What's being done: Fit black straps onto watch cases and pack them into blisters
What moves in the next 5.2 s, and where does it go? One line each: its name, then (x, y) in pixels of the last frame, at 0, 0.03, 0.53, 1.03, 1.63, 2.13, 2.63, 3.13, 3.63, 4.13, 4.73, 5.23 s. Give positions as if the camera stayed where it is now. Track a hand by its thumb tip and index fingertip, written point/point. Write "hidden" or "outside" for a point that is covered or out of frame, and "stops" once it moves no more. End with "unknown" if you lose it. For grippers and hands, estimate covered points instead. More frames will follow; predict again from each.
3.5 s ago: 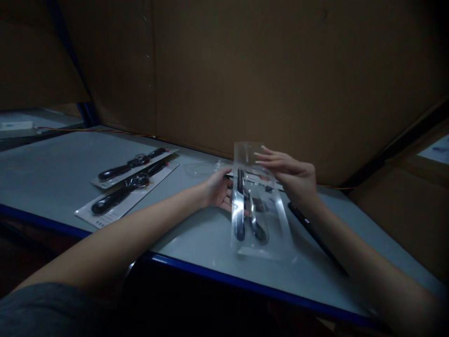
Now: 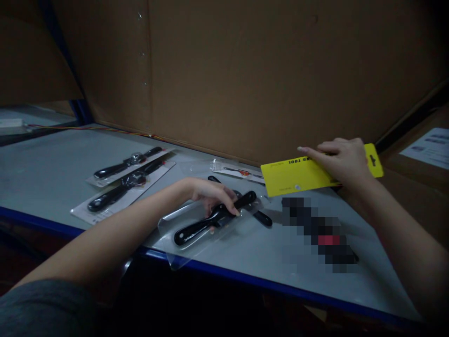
clear plastic blister: (209, 223) (208, 224) (207, 226) (206, 230) (200, 230) hidden hidden hidden hidden hidden (151, 187) (155, 191)
black two-handled tool: (217, 216) (217, 217) (216, 219) (218, 222) (208, 226) hidden hidden hidden hidden hidden (165, 178) (160, 181)
yellow backing card: hidden hidden hidden (285, 187) (250, 192) (220, 214) (226, 212) (221, 172) (221, 171) (235, 170) (148, 196) (153, 201)
left hand: (237, 214)/(245, 213) (237, 215)/(245, 215) (233, 228)/(246, 225) (240, 223)/(248, 219) (239, 214)/(248, 208) (250, 203)/(247, 208) (254, 202)/(247, 205) (227, 147)/(226, 153) (229, 149)/(223, 149) (249, 165)/(239, 138) (181, 172)/(195, 155) (188, 177)/(179, 161)

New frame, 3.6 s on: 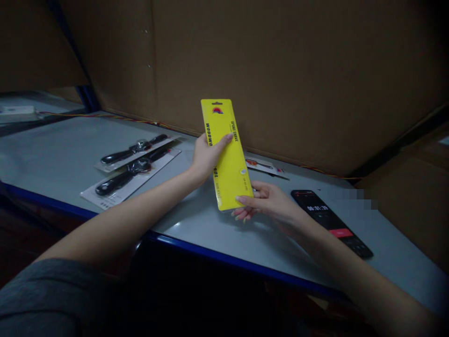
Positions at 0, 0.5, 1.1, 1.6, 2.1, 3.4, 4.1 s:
yellow backing card: (227, 155) (242, 154) (151, 182) (158, 188) (166, 176) stops
black two-handled tool: (245, 187) (245, 187) (245, 187) (245, 187) (253, 185) (235, 178) (240, 182)
flat metal blade: hidden hidden (265, 190) hidden hidden (257, 194) (257, 176)
left hand: (236, 135)/(230, 135) (258, 151)/(248, 123) (185, 160)/(200, 142) (193, 165)/(184, 149) (241, 157)/(236, 154) (235, 169)/(241, 170) (243, 170)/(249, 173)
right hand: (236, 199)/(233, 193) (235, 193)/(230, 204) (286, 156)/(278, 158) (250, 190)/(258, 186) (241, 191)/(255, 199) (255, 199)/(262, 191) (257, 178)/(258, 169)

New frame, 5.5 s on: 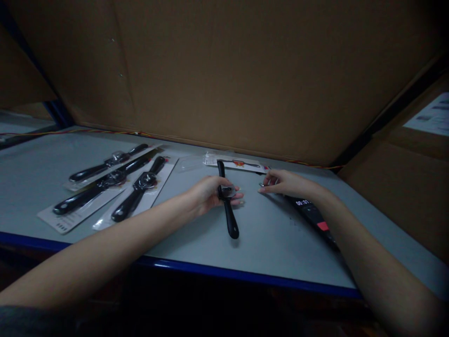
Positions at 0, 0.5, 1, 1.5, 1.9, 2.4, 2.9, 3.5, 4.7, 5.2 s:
small black cap plate: hidden (267, 174) (260, 170) (258, 176) (257, 182) (247, 180) (235, 192) (231, 190) (231, 195) (231, 195)
small metal screw: (262, 185) (262, 185) (262, 185) (262, 185) (262, 185) (262, 185) hidden hidden (234, 189) (234, 190)
left hand: (232, 186)/(234, 185) (233, 194)/(233, 185) (234, 193)/(235, 184) (235, 192)/(236, 185) (235, 189)/(236, 186) (237, 194)/(238, 186) (230, 184)/(238, 184) (233, 185)/(240, 185) (233, 188)/(242, 190) (233, 187)/(243, 190)
right hand: (260, 190)/(265, 187) (270, 174)/(264, 173) (271, 173)/(263, 172) (264, 178)/(258, 178) (255, 185)/(255, 179) (243, 176)/(245, 176) (231, 183)/(245, 181) (238, 177)/(241, 174) (234, 193)/(238, 193) (232, 194)/(236, 192)

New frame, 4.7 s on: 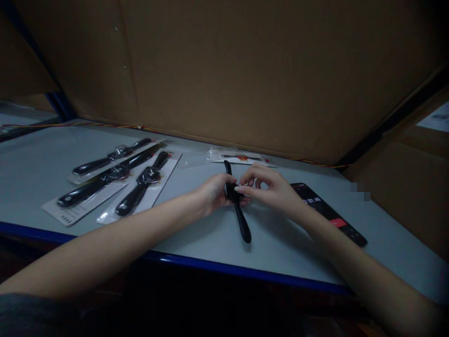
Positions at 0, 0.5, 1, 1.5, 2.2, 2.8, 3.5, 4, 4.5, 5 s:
left hand: (238, 184)/(247, 186) (237, 183)/(247, 186) (236, 179)/(248, 182) (238, 181)/(248, 184) (240, 187)/(251, 191) (239, 188)/(248, 192) (242, 188)/(247, 189) (241, 194)/(248, 188) (244, 199)/(249, 186) (244, 201)/(249, 186)
right hand: (239, 190)/(243, 190) (236, 191)/(241, 189) (244, 186)/(237, 183) (237, 186)/(236, 184) (248, 194)/(237, 195) (247, 198)/(240, 199) (242, 193)/(239, 191) (241, 184)/(246, 185) (246, 188)/(243, 185) (245, 180)/(258, 191)

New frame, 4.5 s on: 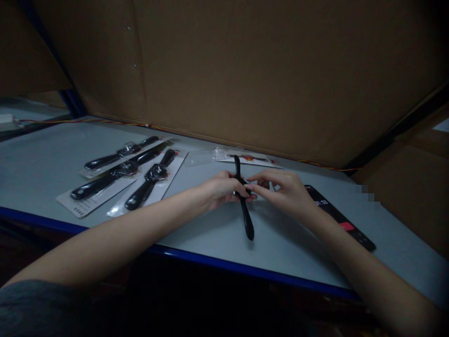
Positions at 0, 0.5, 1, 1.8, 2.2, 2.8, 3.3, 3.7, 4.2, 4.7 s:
right hand: (251, 187)/(248, 184) (251, 179)/(263, 191) (250, 190)/(253, 196) (249, 190)/(259, 198) (252, 193)/(250, 186) (247, 185)/(258, 199) (248, 189)/(260, 195) (252, 193)/(249, 184) (252, 184)/(255, 189) (251, 182)/(258, 199)

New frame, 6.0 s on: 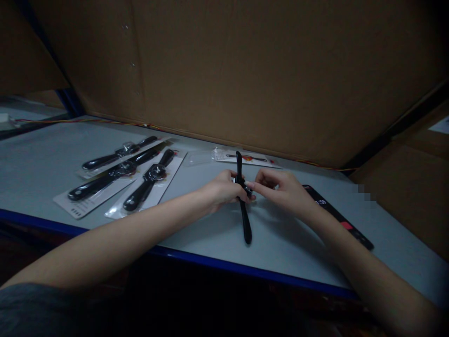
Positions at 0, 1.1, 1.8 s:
right hand: (248, 185)/(260, 193) (249, 192)/(250, 190) (251, 195)/(245, 188)

